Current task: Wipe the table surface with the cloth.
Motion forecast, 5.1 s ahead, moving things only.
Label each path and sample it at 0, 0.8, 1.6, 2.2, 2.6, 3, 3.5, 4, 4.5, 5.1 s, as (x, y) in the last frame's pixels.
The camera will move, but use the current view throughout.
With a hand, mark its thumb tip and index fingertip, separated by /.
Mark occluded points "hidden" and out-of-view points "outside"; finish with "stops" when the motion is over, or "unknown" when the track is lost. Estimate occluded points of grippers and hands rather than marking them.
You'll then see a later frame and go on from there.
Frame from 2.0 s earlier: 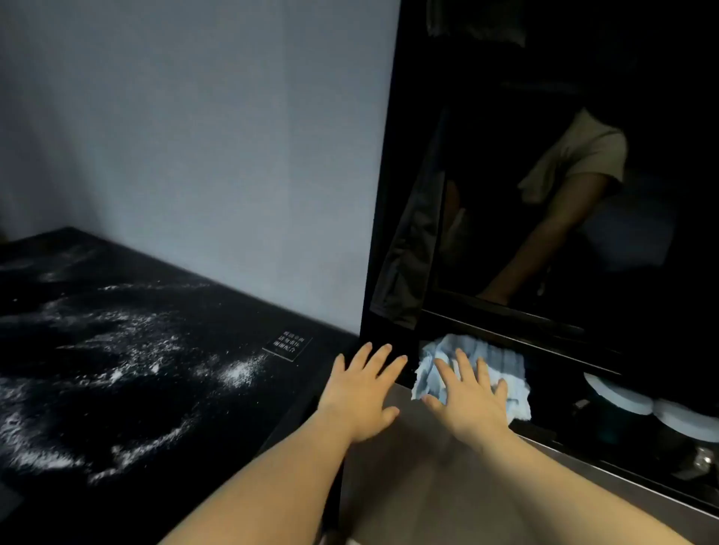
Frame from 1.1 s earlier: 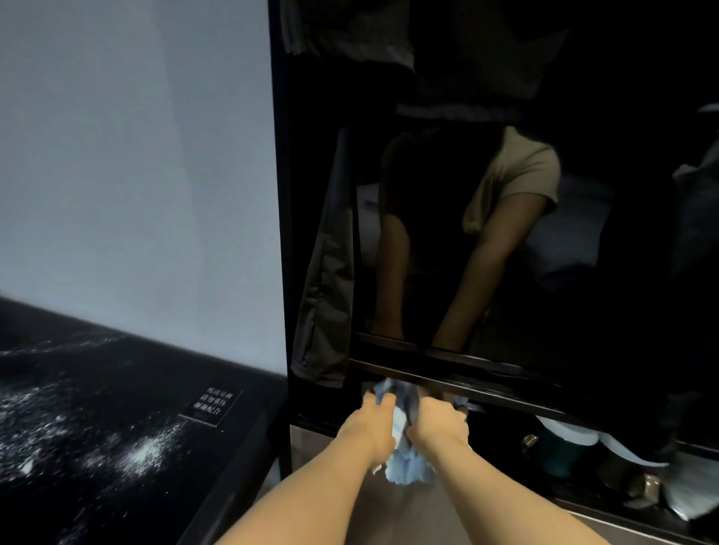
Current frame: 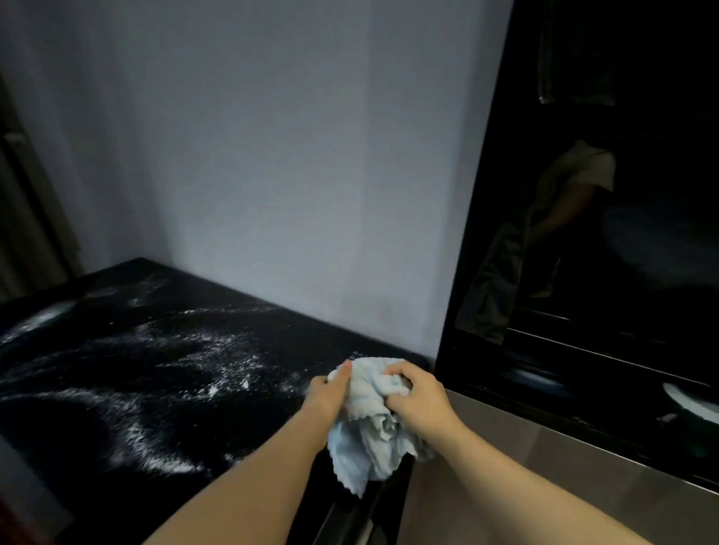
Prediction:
light blue striped cloth: (371, 421) (361, 376) (397, 373) (390, 382) (382, 378) (388, 370) (377, 372) (353, 394) (350, 406) (378, 361)
left hand: (349, 361)/(344, 385) (311, 375)/(316, 364) (325, 412)/(287, 381) (320, 423)/(289, 381) (319, 423)/(289, 381) (320, 421)/(290, 379) (316, 422)/(291, 378) (312, 424)/(291, 378) (306, 427)/(288, 381) (306, 428)/(289, 380)
right hand: (390, 403)/(379, 380) (367, 349)/(373, 321) (370, 364)/(385, 341) (371, 377)/(375, 361) (371, 358)/(373, 343) (365, 352)/(373, 336) (360, 355)/(362, 340) (328, 382)/(321, 368) (322, 405)/(310, 385) (363, 346)/(373, 324)

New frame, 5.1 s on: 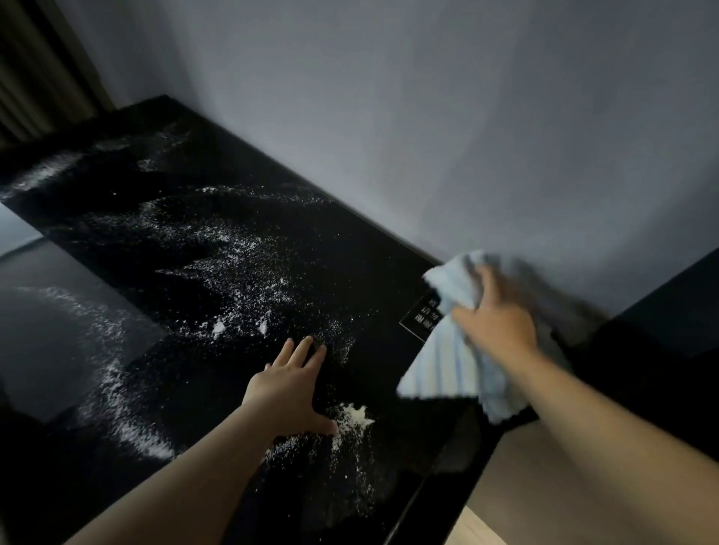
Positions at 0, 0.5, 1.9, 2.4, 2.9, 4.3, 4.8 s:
light blue striped cloth: (472, 337) (461, 313) (481, 395) (495, 359) (491, 374) (303, 509) (346, 471)
left hand: (340, 427)/(326, 337) (340, 426)/(326, 336) (340, 426)/(323, 340) (338, 425)/(320, 342) (338, 416)/(322, 352) (245, 414)/(278, 384) (245, 412)/(279, 379)
right hand: (451, 306)/(474, 268) (433, 292)/(438, 260) (436, 361)/(457, 325) (461, 326)/(494, 290) (460, 353)/(483, 309) (289, 472)/(310, 406) (341, 435)/(383, 374)

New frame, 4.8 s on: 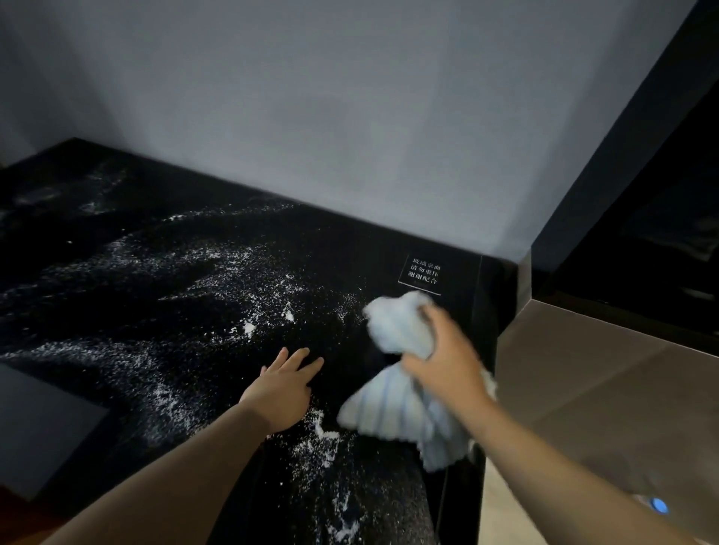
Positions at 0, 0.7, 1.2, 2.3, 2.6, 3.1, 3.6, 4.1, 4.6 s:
light blue striped cloth: (413, 382) (408, 366) (428, 330) (364, 285) (401, 249) (370, 288) (372, 327) (390, 341) (399, 370)
left hand: (306, 382)/(321, 351) (307, 320)/(318, 296) (322, 314)/(324, 263) (306, 270)/(321, 261) (307, 270)/(322, 262) (302, 275)/(317, 254) (303, 292)/(315, 271) (298, 314)/(316, 291) (295, 338)/(314, 315)
right hand: (402, 357)/(414, 307) (375, 364)/(392, 332) (406, 304)/(430, 287) (347, 270)/(341, 259) (388, 231)/(399, 205) (353, 265)/(351, 237) (357, 302)/(351, 285) (379, 309)/(386, 286) (389, 343)/(404, 308)

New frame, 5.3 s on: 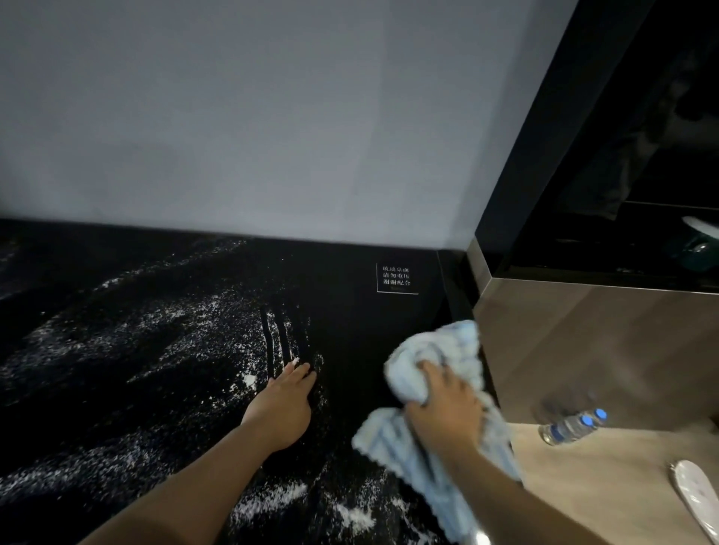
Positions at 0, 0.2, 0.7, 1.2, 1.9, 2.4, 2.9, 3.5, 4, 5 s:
light blue striped cloth: (438, 421) (398, 434) (412, 438) (441, 482) (499, 536) (407, 539) (382, 490) (416, 447) (394, 286) (349, 373)
left hand: (305, 393)/(315, 360) (305, 396)/(316, 362) (309, 416)/(321, 379) (311, 457)/(322, 419) (269, 499)/(291, 454) (248, 507)/(271, 457) (236, 470)/(261, 439) (290, 382)/(298, 353) (292, 318)/(286, 293) (241, 390)/(253, 361)
right hand: (415, 402)/(419, 367) (379, 405)/(371, 367) (390, 416)/(383, 366) (430, 449)/(425, 385) (462, 493)/(479, 437) (387, 500)/(403, 438) (364, 460)/(384, 401) (376, 437)/(391, 385) (386, 270)/(388, 235) (323, 377)/(304, 344)

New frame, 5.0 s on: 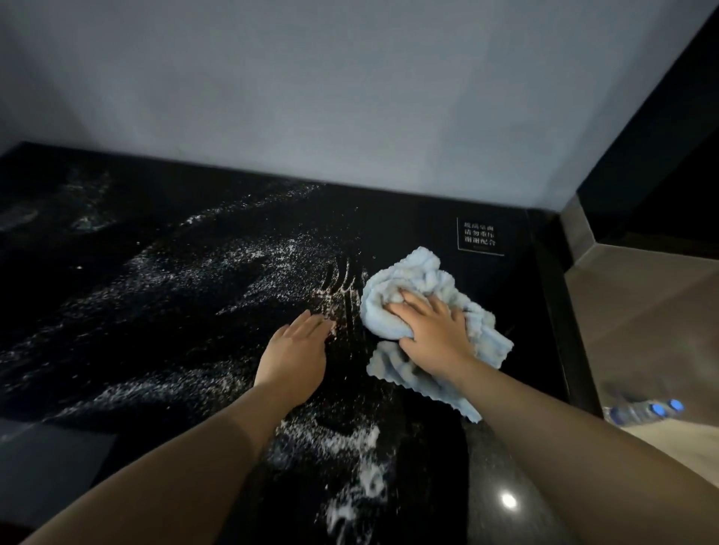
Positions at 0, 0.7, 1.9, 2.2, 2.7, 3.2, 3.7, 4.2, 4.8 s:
light blue striped cloth: (429, 331) (395, 532) outside outside outside outside outside outside (413, 502)
left hand: (321, 336)/(331, 308) (256, 511)/(274, 456) outside outside (167, 510)/(201, 448) outside outside (259, 529)/(275, 459) (222, 510)/(242, 450)
right hand: (402, 332)/(382, 297) (366, 538)/(337, 484) outside outside outside outside outside (467, 540)/(549, 524) (388, 477)/(389, 418)

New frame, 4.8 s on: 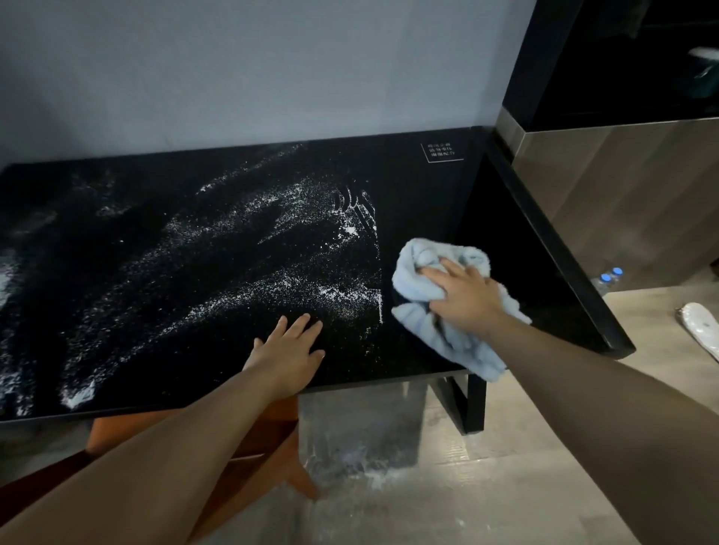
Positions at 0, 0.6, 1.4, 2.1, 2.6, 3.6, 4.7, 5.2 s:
light blue striped cloth: (452, 306) (450, 491) (450, 459) (392, 233) (383, 167) (360, 174) (359, 182) (358, 182)
left hand: (322, 347)/(319, 316) (323, 389)/(325, 353) (331, 371)/(337, 338) (291, 251)/(295, 225) (292, 199)/(287, 177) (291, 173)/(286, 171) (293, 185)/(288, 179) (293, 184)/(287, 172)
right hand: (431, 293)/(419, 263) (430, 469)/(407, 448) (420, 429)/(409, 406) (389, 217)/(395, 186) (378, 155)/(371, 136) (337, 166)/(326, 155) (332, 175)/(328, 160) (334, 180)/(325, 161)

